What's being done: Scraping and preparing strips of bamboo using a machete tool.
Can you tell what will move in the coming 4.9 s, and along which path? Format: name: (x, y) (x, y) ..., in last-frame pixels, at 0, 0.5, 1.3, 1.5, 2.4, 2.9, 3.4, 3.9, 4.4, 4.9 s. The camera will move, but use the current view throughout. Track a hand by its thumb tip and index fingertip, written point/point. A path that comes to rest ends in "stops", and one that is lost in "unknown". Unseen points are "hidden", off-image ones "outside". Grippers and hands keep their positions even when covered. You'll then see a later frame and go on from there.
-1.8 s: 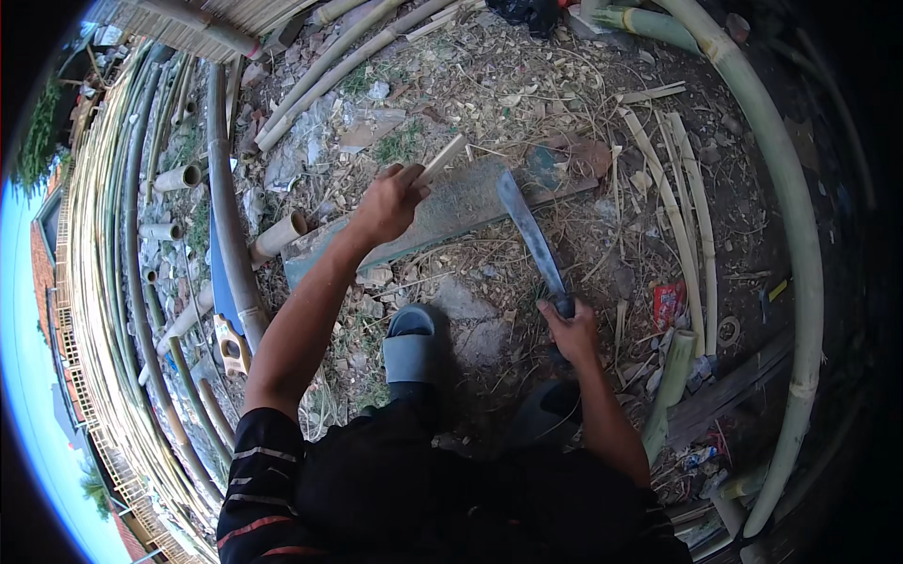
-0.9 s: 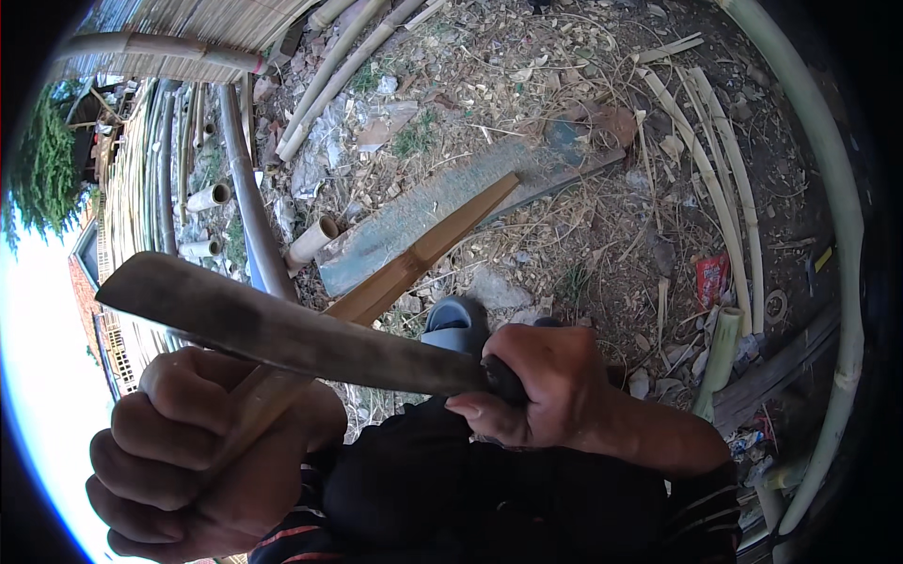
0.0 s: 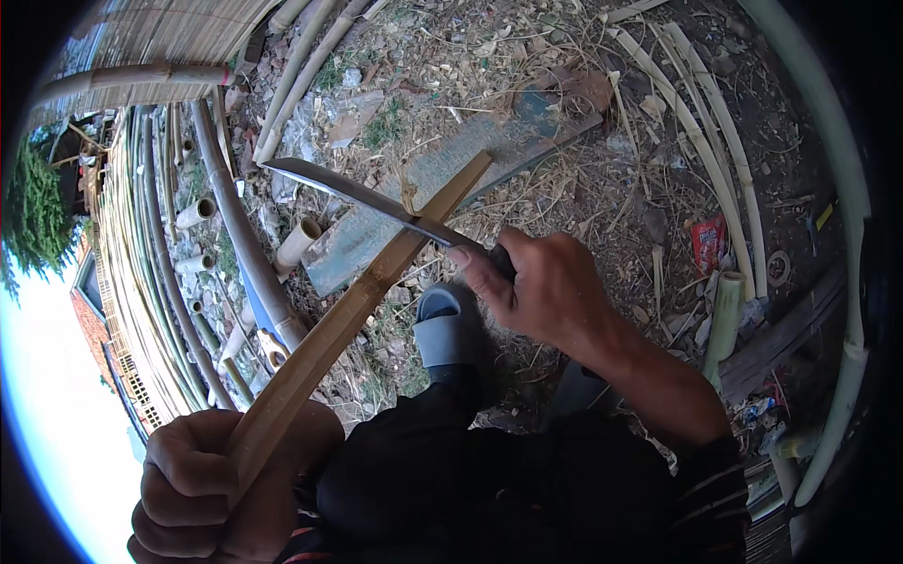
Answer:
machete with black handle: (416, 224) (438, 267) (521, 193) (369, 372) (371, 327) (372, 256) (438, 226) (519, 186) (421, 281) (497, 202)
flat bamboo strip: (367, 292) (364, 290) (374, 313) (377, 308) (358, 261) (331, 258) (327, 237) (323, 248) (337, 284) (343, 259)
left hand: (162, 544)/(215, 541) outside/(208, 543) (179, 556)/outside outside (125, 515)/(152, 518) (114, 503)/(170, 502) (102, 478)/(127, 457) (93, 465)/(132, 465) (143, 509)/(184, 507) (115, 485)/(160, 486)
right hand: (451, 295)/(512, 289) (510, 298)/(542, 289) (532, 236)/(560, 269) (466, 376)/(514, 347) (451, 345)/(509, 331) (433, 357)/(485, 320) (494, 261)/(525, 276) (542, 217)/(570, 264) (498, 300)/(534, 306) (526, 242)/(558, 271)

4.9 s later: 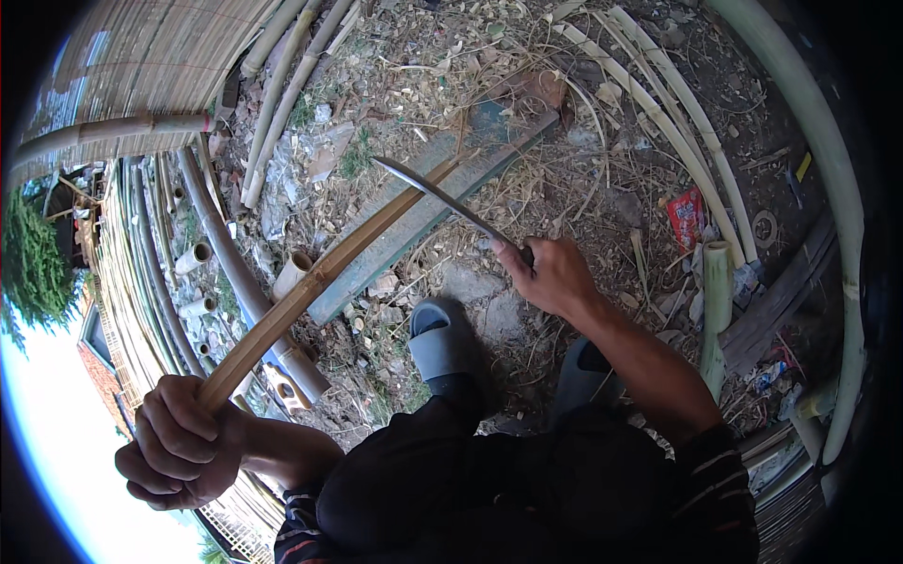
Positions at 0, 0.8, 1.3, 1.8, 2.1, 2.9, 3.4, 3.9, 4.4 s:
machete with black handle: (468, 214) (420, 255) (448, 242) (460, 206) (418, 243) (505, 204) (499, 238) stops
flat bamboo strip: (322, 276) (342, 293) (331, 267) (358, 280) (373, 290) (524, 256) (611, 238) (784, 346) (782, 329)
left hand: (125, 484)/(167, 487) (194, 543)/(222, 526) (143, 491)/(182, 485) (207, 563)/(219, 508) (288, 563)/outside unknown
right hand: (500, 248)/(537, 272) (470, 298)/(504, 300) (491, 279)/(524, 282) (498, 245)/(536, 283) (471, 284)/(519, 308) (526, 223)/(557, 206) (627, 332)/(627, 323) (773, 349)/(771, 346) (776, 327)/(775, 334)

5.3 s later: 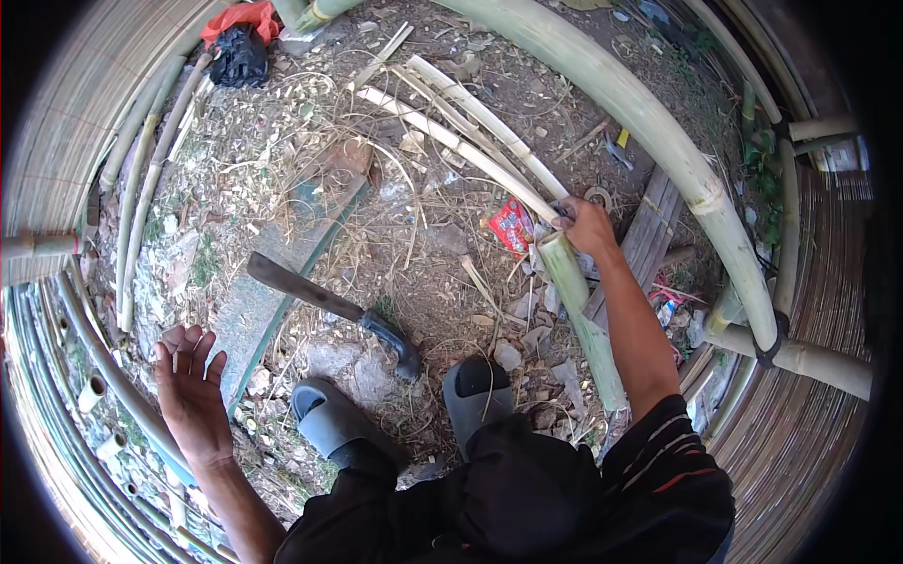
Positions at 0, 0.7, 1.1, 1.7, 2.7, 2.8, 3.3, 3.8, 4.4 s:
machete with black handle: (343, 307) (343, 307) (340, 304) (381, 235) (222, 328) (211, 408) (213, 367) (277, 272) (309, 276)
flat bamboo strip: (466, 148) (279, 267) (126, 289) (136, 360) (159, 359) (169, 349) stops
left hand: (157, 355)/(180, 327) (266, 501)/(210, 384) unknown
right hand: (561, 219)/(564, 205) (333, 321)/(321, 370) (389, 349)/(388, 307) (391, 287)/(408, 270) (264, 368)/(303, 357) (272, 399)/(309, 366) (267, 395)/(315, 370) (300, 302)/(335, 303) (343, 299)/(378, 306)

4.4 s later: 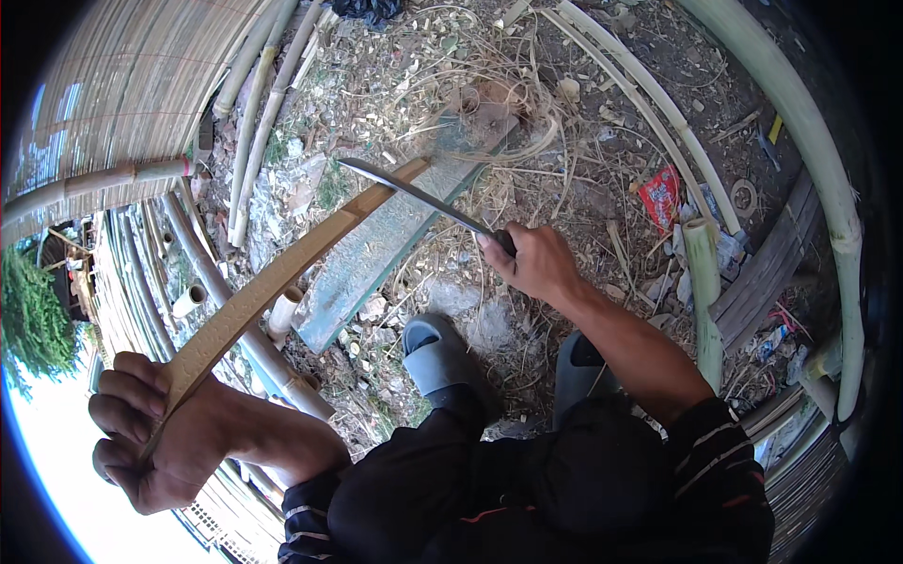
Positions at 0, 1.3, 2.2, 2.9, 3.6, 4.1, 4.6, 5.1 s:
machete with black handle: (449, 211) (478, 184) (333, 333) (390, 259) (350, 319) (403, 240) (471, 194) (506, 212)
flat bamboo strip: (286, 268) (273, 252) (282, 315) (289, 305) (279, 302) (291, 294) (302, 286) (361, 263)
left hand: (113, 457)/(146, 449) (115, 399)/(133, 382) (142, 477)/(152, 479) (147, 464)/(153, 459) (138, 438)/(147, 441) (150, 420)/(162, 428) (158, 407)/(169, 412) (278, 353)/(284, 367)
right hand: (483, 242)/(517, 255) (500, 207)/(528, 237) (397, 333)/(442, 316) (444, 292)/(487, 289) (410, 334)/(457, 320) (441, 280)/(476, 282) (497, 225)/(530, 239) (525, 250)/(550, 271)

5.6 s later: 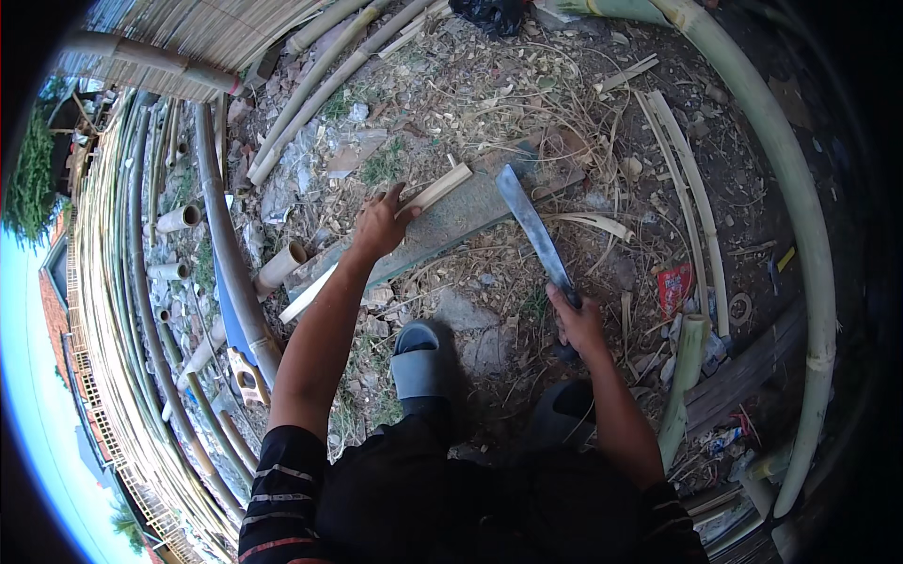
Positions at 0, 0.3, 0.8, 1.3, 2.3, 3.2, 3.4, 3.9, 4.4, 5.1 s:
machete with black handle: (545, 250) (543, 255) (554, 267) (564, 262) (412, 298) (472, 236) (513, 235) (467, 249) (453, 279) (445, 291)
flat bamboo strip: (374, 234) (376, 228) (307, 171) (376, 186) (365, 301) (401, 261) (407, 264) (398, 297) (424, 307) (415, 282)
left hand: (418, 209)/(407, 191) (414, 218)/(404, 202) (284, 133)/(299, 122) (175, 219)/(232, 101) (112, 551)/(160, 472) (124, 558)/(184, 458) (119, 547)/(185, 461) outside/(240, 544) outside/(261, 560) outside/(239, 517)
right hand: (554, 288)/(564, 316) (551, 289)/(561, 318) (548, 295)/(561, 322) (564, 296)/(568, 317) (464, 376)/(517, 366) (491, 289)/(516, 309) (519, 283)/(537, 302) (511, 315)/(535, 337) (468, 368)/(519, 365) (512, 319)/(532, 326)

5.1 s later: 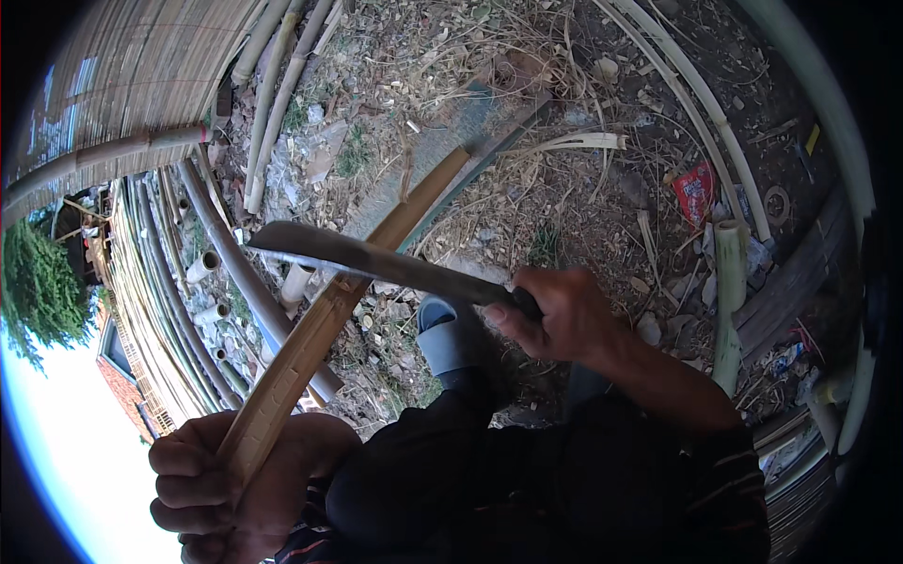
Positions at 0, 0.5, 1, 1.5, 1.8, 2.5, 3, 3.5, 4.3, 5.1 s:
machete with black handle: (416, 274) (515, 180) (400, 228) (481, 183) (512, 176) (399, 276) (508, 189) (543, 222) (536, 245) (536, 245)
flat bamboo strip: (343, 293) (326, 288) (306, 275) (299, 264) (287, 258) (353, 290) (344, 286) (368, 339) (790, 349) (789, 310)
left hand: outside/(230, 530) outside/(179, 525) (135, 506)/(135, 477) (115, 467)/(130, 448) (100, 434)/(122, 428) (176, 546)/(179, 563) (162, 514)/(163, 526) (95, 419)/(125, 448) (214, 225)/(258, 186) (209, 240)/(253, 200)
right hand: (492, 285)/(526, 281) (539, 216)/(575, 251) (431, 288)/(477, 302) (507, 220)/(539, 249) (535, 210)/(568, 244) (456, 325)/(517, 329) (535, 231)/(563, 266) (550, 304)/(578, 237) (796, 347)/(806, 345) (797, 310)/(806, 314)

